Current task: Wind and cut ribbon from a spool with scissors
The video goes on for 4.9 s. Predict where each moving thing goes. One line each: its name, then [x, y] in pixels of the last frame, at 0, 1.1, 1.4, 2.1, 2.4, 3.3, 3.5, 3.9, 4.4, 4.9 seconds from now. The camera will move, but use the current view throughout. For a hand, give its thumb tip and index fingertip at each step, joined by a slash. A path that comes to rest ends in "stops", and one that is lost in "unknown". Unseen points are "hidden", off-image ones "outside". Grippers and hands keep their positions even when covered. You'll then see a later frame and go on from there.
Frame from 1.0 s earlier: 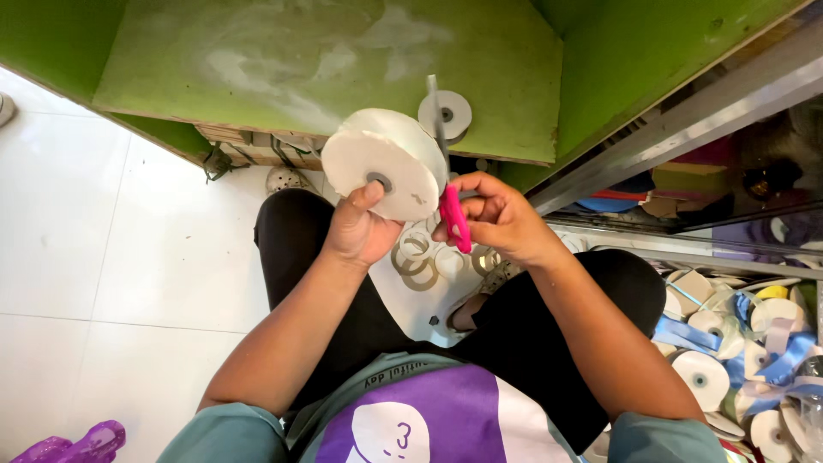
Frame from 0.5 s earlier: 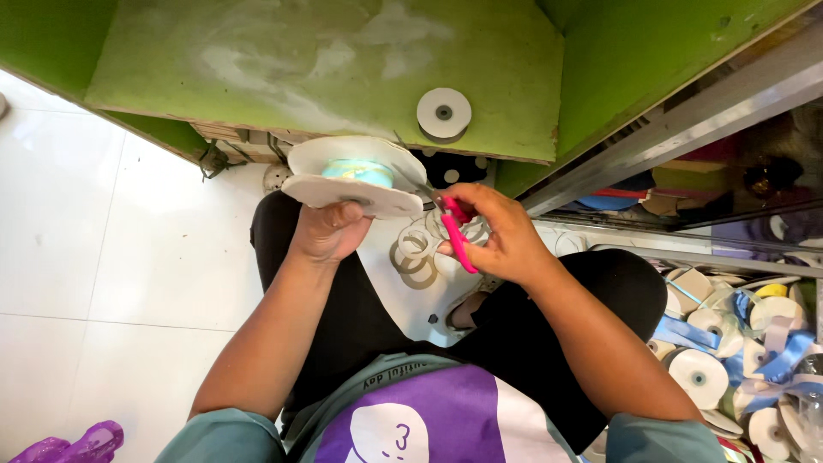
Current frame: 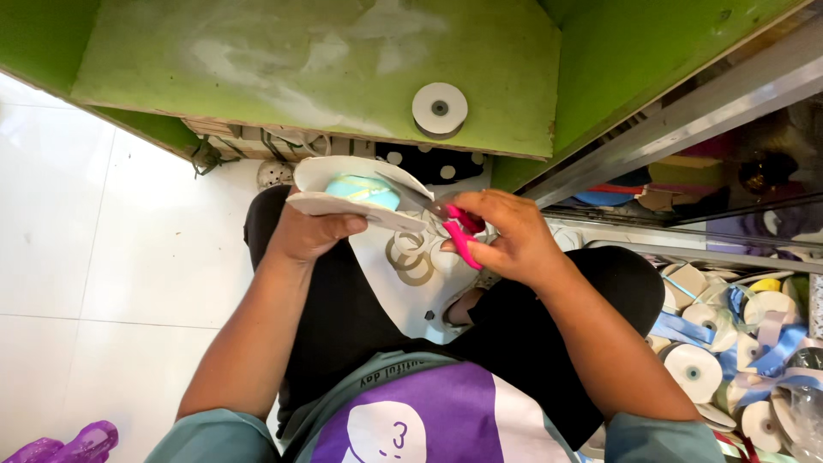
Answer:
white cardboard spool of light blue ribbon: [361, 193] [389, 211] [399, 191] [387, 189] [397, 197] [403, 179] [396, 179] [391, 195] [392, 186] [399, 205]
pink-handled scissors: [447, 219] [451, 216] [471, 203] [463, 208] [461, 210] [466, 196] [464, 199] [455, 210] [460, 202] [455, 214]
left hand: [365, 227]/[358, 189] [379, 233]/[400, 195] [384, 217]/[392, 163] [387, 219]/[383, 183] [392, 223]/[393, 186] [409, 205]/[404, 172] [401, 213]/[396, 176] [391, 218]/[394, 185] [401, 219]/[392, 167] [396, 228]/[404, 192]
right hand: [442, 246]/[447, 205] [453, 242]/[455, 197] [471, 221]/[476, 184] [464, 221]/[468, 186] [460, 228]/[465, 192] [457, 225]/[472, 177] [465, 215]/[470, 182] [463, 225]/[464, 188] [452, 230]/[459, 183] [450, 237]/[454, 190]

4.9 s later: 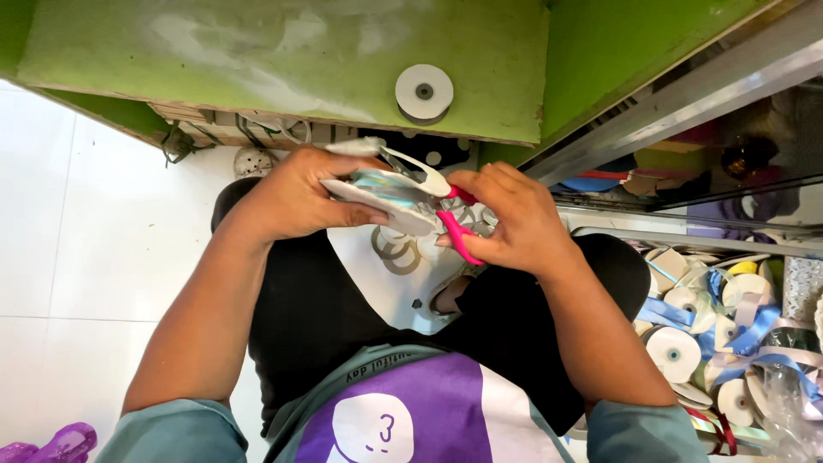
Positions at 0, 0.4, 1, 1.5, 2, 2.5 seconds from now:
white cardboard spool of light blue ribbon: [383, 198] [385, 189] [364, 196] [371, 196] [412, 177] [427, 178]
pink-handled scissors: [442, 208] [452, 201] [448, 206] [445, 208] [468, 175] [490, 155]
left hand: [380, 223]/[388, 185] [374, 215]/[378, 149] [368, 212]/[376, 168] [374, 211]/[387, 174] [407, 207]/[429, 197] [387, 197]/[378, 130]
right hand: [438, 233]/[441, 182] [447, 220]/[453, 182] [447, 222]/[452, 187] [450, 218]/[453, 186] [508, 173]/[430, 191] [438, 210]/[454, 155]

